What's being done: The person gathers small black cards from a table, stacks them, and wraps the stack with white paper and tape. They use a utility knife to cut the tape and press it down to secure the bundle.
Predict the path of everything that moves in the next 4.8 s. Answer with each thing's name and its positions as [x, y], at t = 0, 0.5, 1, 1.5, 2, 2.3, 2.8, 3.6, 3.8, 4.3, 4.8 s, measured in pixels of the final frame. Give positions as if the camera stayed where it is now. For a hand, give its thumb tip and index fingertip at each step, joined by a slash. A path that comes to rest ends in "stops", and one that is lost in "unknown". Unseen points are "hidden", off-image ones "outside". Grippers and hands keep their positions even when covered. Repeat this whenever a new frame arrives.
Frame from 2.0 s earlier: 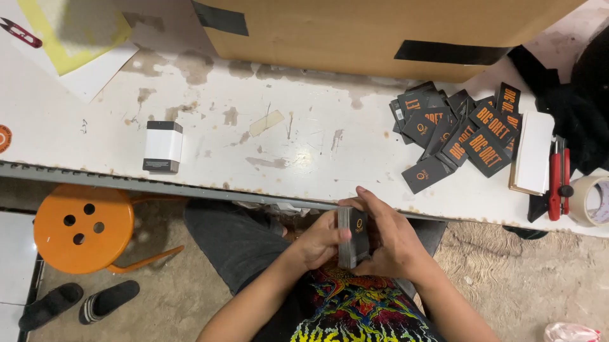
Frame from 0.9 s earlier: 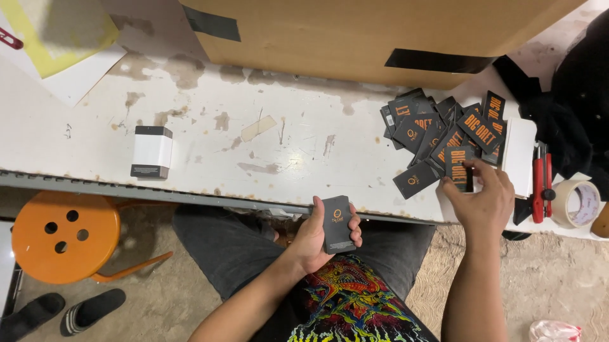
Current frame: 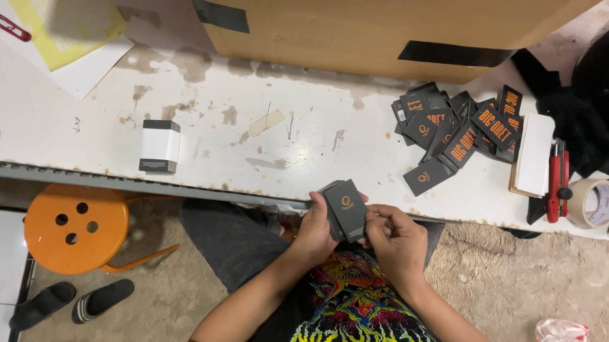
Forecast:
stack of black cards: [340, 215] [343, 213] [348, 248] [333, 229] [333, 225] [341, 226] [343, 231] [356, 243] [354, 244] [344, 240] [343, 237]
black card with orange print: [426, 176] [426, 176] [426, 176] [419, 184] [403, 203] [390, 219] [348, 230] hidden hidden hidden hidden
black card with orange print: [462, 145] [462, 145] [462, 145] [462, 145] [462, 145] [462, 145] [462, 145] [462, 145] [462, 145] [462, 145] [459, 176]
left hand: [312, 194]/[358, 195] [325, 198]/[362, 198] [354, 253]/[360, 236] [331, 234]/[350, 210] [330, 232]/[348, 205] [352, 238]/[359, 205] [352, 240]/[362, 215] [364, 252]/[372, 233] [367, 255]/[375, 230] [352, 242]/[370, 229] [350, 240]/[368, 224]
right hand: [368, 218]/[367, 212] [338, 239]/[357, 211] [357, 279]/[357, 247] [385, 223]/[393, 191] [408, 221]/[408, 196] [389, 242]/[394, 222] [339, 285]/[354, 225] [344, 260]/[365, 196] [350, 267]/[353, 194] [399, 193]/[448, 144] [464, 191]/[463, 178]

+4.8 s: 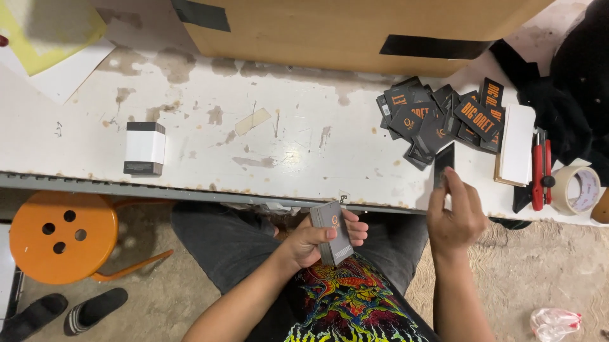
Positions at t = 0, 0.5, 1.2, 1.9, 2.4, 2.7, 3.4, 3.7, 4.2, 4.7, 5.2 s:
stack of black cards: [331, 233] [323, 228] [340, 238] [336, 236] [337, 242] [334, 239] [341, 233] [341, 237] [341, 239] [343, 242] [327, 229]
black card with orange print: [443, 167] [344, 214] [348, 233] hidden hidden hidden hidden hidden hidden hidden hidden
left hand: [338, 236]/[356, 218] [332, 230]/[352, 204] [346, 243]/[356, 220] [345, 235]/[355, 210] [342, 217]/[354, 211] [338, 216]/[352, 209] [356, 257]/[364, 225] [351, 237]/[359, 221] [353, 240]/[360, 219] [359, 249]/[366, 221] [324, 239]/[350, 217]
right hand: [449, 182]/[448, 170] [363, 232]/[366, 213] [343, 212]/[347, 201] [327, 275]/[325, 200] [342, 273]/[332, 199] [330, 276]/[327, 191] [335, 276]/[347, 184] [331, 271]/[346, 190] [336, 266]/[342, 191] [343, 274]/[338, 194] [400, 159]/[420, 132]

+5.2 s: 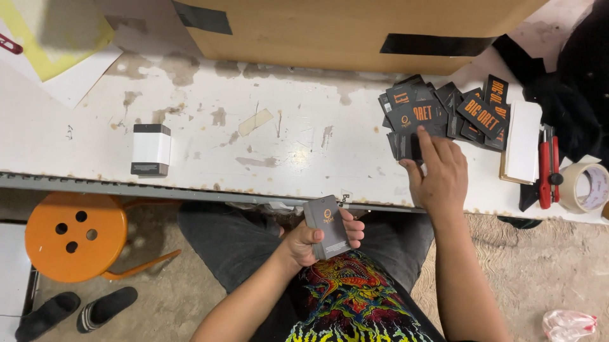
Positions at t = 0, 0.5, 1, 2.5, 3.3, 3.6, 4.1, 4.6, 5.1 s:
stack of black cards: [327, 227] [329, 224] [325, 220] [335, 240] [325, 229] [333, 231] [330, 233] [336, 239] [335, 234]
black card with orange print: [411, 147] [387, 195] [350, 210] hidden hidden hidden hidden hidden hidden
black card with orange print: hidden [381, 151] [381, 151] [381, 151] [384, 196] [356, 247] [341, 230] [345, 237] [344, 232]
left hand: [325, 237]/[350, 216] [327, 230]/[353, 216] [325, 224]/[347, 202] [347, 251]/[355, 226] [326, 237]/[353, 219] [335, 236]/[353, 234] [335, 239]/[352, 223] [346, 247]/[357, 223] [344, 240]/[355, 220]
right hand: [401, 158]/[420, 130] [412, 182]/[421, 163] [366, 225]/[373, 224] [335, 264]/[351, 240] [383, 209]/[387, 196] [374, 249]/[354, 248] [345, 265]/[355, 245] [339, 267]/[360, 247] [334, 271]/[355, 242]

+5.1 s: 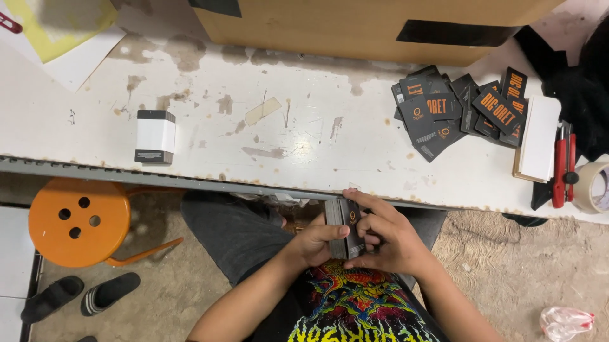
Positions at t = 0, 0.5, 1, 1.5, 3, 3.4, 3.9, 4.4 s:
stack of black cards: [344, 228] [339, 222] [329, 212] [332, 215] [305, 223] [309, 212] [315, 213] [318, 221]
black card with orange print: [353, 226] [370, 211] [367, 192] [478, 123] [197, 88] stops
black card with orange print: hidden hidden hidden hidden [406, 127] [401, 140] [352, 202] [314, 206]
left hand: [353, 235]/[365, 215] [346, 227]/[361, 210] [335, 210]/[352, 198] [338, 215]/[353, 203] [308, 226]/[331, 212] [314, 216]/[335, 197] [324, 221]/[335, 193] [327, 229]/[342, 201]
right hand: [342, 266]/[365, 237] [378, 236]/[380, 221] [388, 199]/[380, 199] [509, 129]/[508, 129] [401, 141]/[411, 122] [402, 152]/[401, 148] [364, 201]/[368, 193] [328, 244]/[321, 212]

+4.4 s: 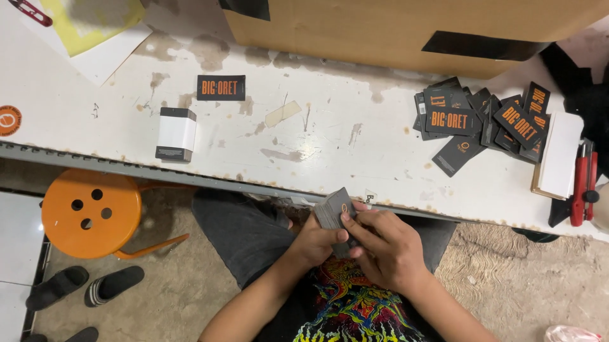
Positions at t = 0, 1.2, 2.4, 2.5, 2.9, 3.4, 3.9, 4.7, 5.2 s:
stack of black cards: [338, 226] [348, 235] [344, 223] [348, 227] [355, 238] [359, 235] [358, 224] [357, 216] [349, 208]
black card with orange print: hidden [449, 156] [349, 216] [354, 221] hidden hidden hidden hidden hidden
left hand: [347, 234]/[362, 208] [350, 248]/[374, 226] [354, 232]/[364, 204] [357, 235]/[368, 210] [368, 249]/[375, 223] [369, 238]/[375, 223] [353, 221]/[358, 209] [362, 217]/[366, 202] [355, 204]/[358, 196]
right hand: [350, 250]/[344, 218] [420, 149]/[455, 116] [365, 210]/[369, 211] [357, 237]/[366, 215] [359, 269]/[375, 235] [351, 249]/[363, 195] [367, 225]/[365, 214] [414, 206]/[407, 190] [398, 208]/[390, 190]

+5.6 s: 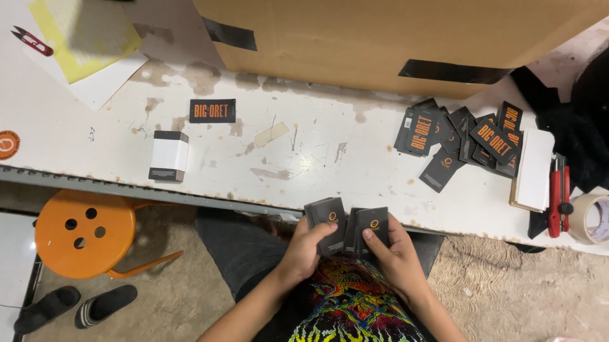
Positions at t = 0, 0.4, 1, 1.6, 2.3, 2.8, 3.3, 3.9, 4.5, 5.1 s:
stack of black cards: [343, 229] [345, 232] [346, 236] [347, 233] [326, 232] [329, 233] [346, 235] stops
left hand: [334, 224]/[334, 215] [349, 231]/[350, 218] [340, 229]/[344, 225] [334, 227]/[332, 216] [329, 224]/[348, 220] [323, 224]/[332, 220] [334, 221]/[330, 212] [340, 226]/[335, 216] [339, 227]/[317, 216] [343, 227]/[306, 217]
right hand: [365, 232]/[361, 215] [367, 233]/[360, 219] [366, 238]/[360, 221] [371, 235]/[368, 214] [377, 236]/[370, 221] [375, 234]/[369, 217] [368, 238]/[364, 219] stops

